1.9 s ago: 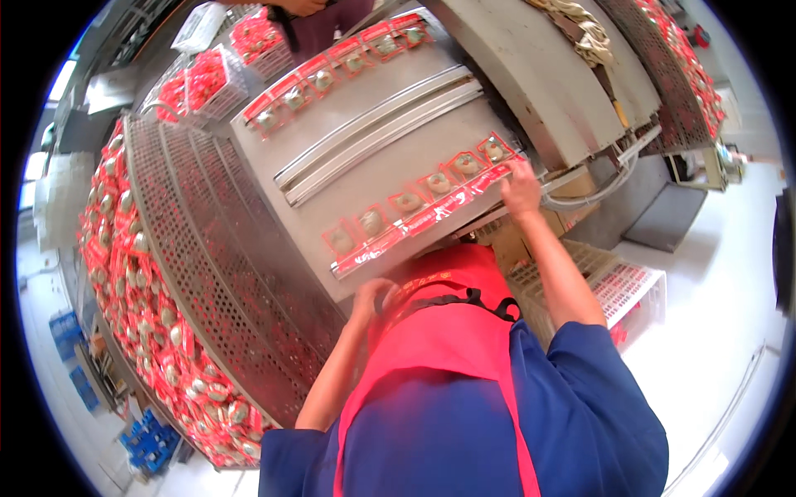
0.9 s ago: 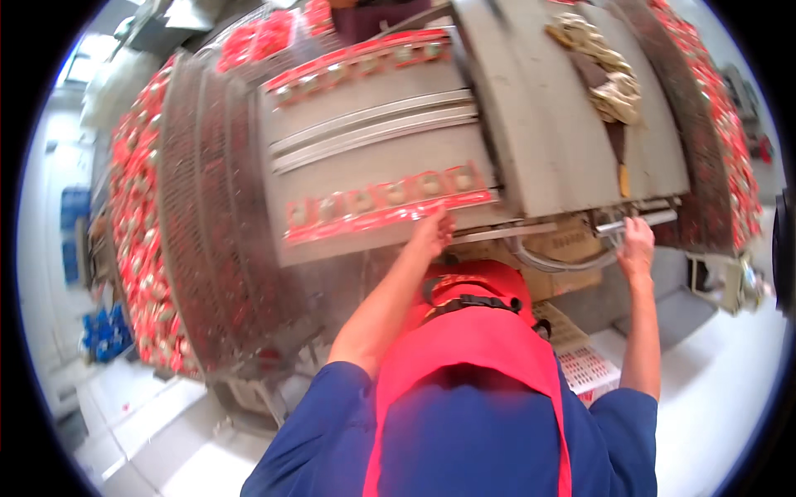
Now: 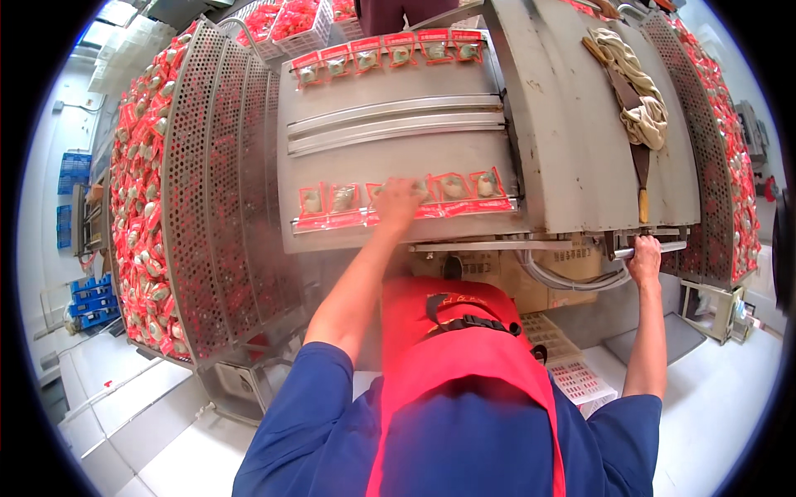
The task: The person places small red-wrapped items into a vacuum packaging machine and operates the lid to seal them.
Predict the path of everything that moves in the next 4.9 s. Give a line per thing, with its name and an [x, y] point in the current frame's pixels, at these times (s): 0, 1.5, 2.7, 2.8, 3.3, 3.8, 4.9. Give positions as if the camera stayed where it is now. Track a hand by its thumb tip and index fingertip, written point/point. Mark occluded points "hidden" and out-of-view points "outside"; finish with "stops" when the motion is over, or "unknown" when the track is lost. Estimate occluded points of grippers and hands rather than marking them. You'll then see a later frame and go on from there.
steel vacuum machine lid: [597, 122] [407, 99] [407, 117] stops
bunch of sealed red egg packets: hidden [602, 198] [602, 198] [602, 198] [595, 189] [588, 175] [618, 184]
left hand: [420, 195]/[413, 183] [380, 292]/[371, 263] [454, 284]/[452, 259] [528, 282]/[530, 254] [585, 201]/[568, 176] [585, 180]/[572, 169] [610, 162]/[609, 166]
right hand: [637, 250]/[636, 247] [380, 280]/[388, 269] [575, 298]/[574, 294] [590, 299]/[589, 297] [607, 276]/[606, 271] [641, 198]/[653, 182] [636, 185]/[625, 184]

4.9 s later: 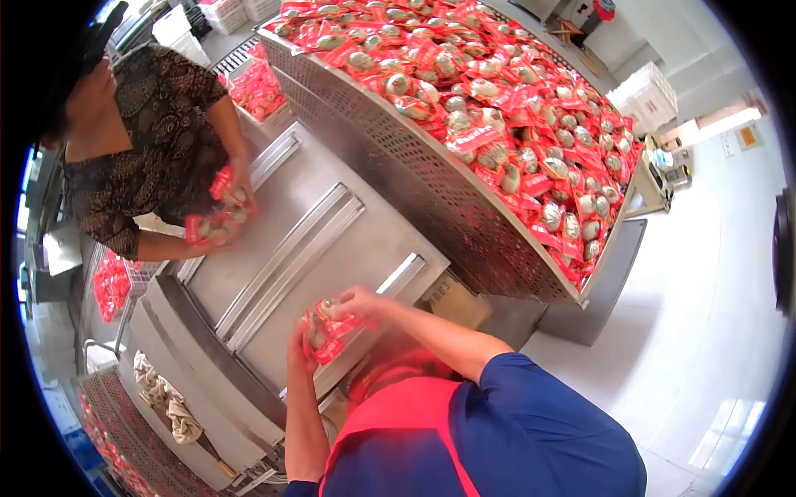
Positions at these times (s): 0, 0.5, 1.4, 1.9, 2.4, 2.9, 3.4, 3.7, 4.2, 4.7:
bunch of sealed red egg packets: [318, 338] [438, 214] [530, 179] [541, 202] [530, 185] hidden hidden hidden hidden hidden
bunch of sealed red egg packets: [341, 318] [509, 204] [584, 262] [584, 252] [587, 243] hidden hidden hidden hidden hidden
left hand: [298, 322]/[310, 314] [432, 196]/[438, 178] [540, 191]/[529, 157] [548, 219]/[552, 180] [527, 234]/[526, 206] [391, 384]/[390, 385] [428, 417]/[430, 417] [429, 431]/[431, 428] [487, 456]/[490, 458] [470, 468]/[490, 466]
right hand: [337, 318]/[337, 314] [501, 216]/[493, 181] [588, 271]/[595, 251] [590, 238]/[591, 233] [550, 191]/[552, 151] [496, 160]/[491, 143] [444, 160]/[442, 127] [388, 332]/[376, 331] [377, 326]/[370, 321] [429, 341]/[420, 334]

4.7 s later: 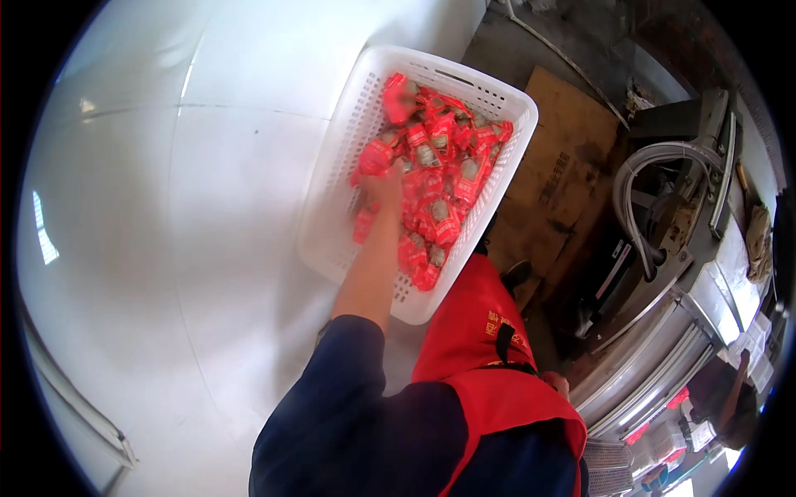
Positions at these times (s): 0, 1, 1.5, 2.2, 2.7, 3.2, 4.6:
bunch of unsealed red egg packets: [391, 174] [398, 170] [431, 156] [442, 184] [428, 150] [422, 132] [682, 347]
left hand: [400, 164]/[364, 165] [396, 161]/[398, 148] [441, 147]/[436, 115] [454, 158]/[458, 149] [438, 129]/[438, 102] [429, 119]/[429, 112] [683, 343]/[683, 342]
right hand: [540, 381]/[545, 375] [529, 364]/[532, 360] [527, 359]/[531, 355] [523, 349]/[528, 346] [525, 351]/[530, 348] [530, 351]/[535, 347] [601, 380]/[597, 374]

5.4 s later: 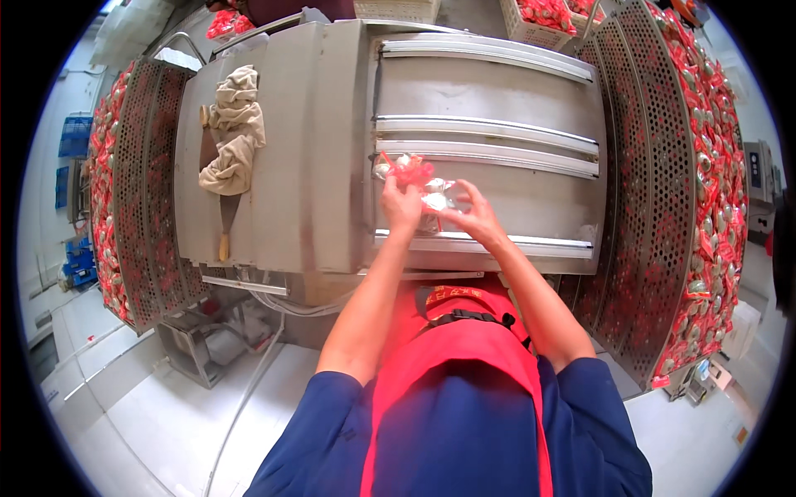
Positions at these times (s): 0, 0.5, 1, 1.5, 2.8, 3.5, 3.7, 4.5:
red egg packet: [438, 199] [502, 212] [507, 219] [523, 217] [547, 235] [562, 236] [566, 237] [571, 235]
left hand: [409, 181]/[405, 175] [448, 209]/[444, 208] [498, 219]/[491, 222] [509, 230]/[505, 229] [532, 245]/[528, 240] [552, 240]/[553, 235] [556, 241]/[558, 234] [472, 262]/[473, 260]
right hand: [446, 209]/[452, 193] [507, 211]/[505, 197] [516, 229]/[512, 227] [532, 233]/[531, 230] [564, 241]/[566, 243] [565, 258]/[561, 264] [569, 260]/[566, 266] [433, 216]/[434, 209]

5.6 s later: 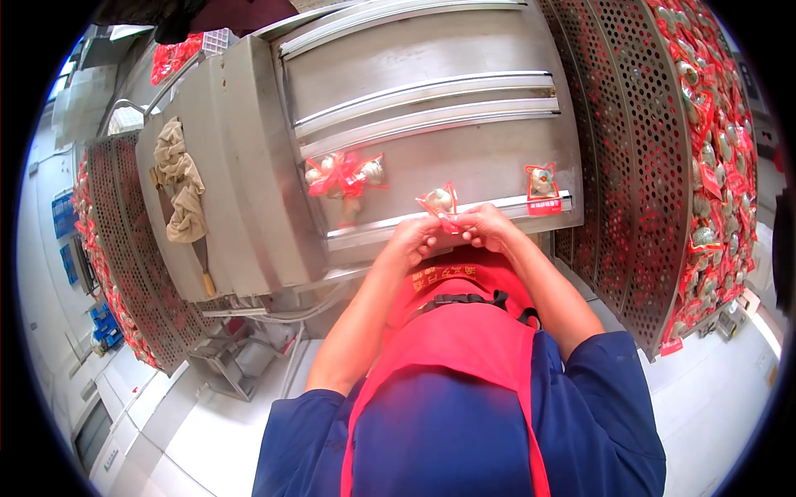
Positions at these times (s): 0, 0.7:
red egg packet: [440, 205] [465, 182]
left hand: [441, 220]/[441, 223] [454, 204]/[450, 197]
right hand: [453, 221]/[456, 226] [488, 193]/[496, 188]

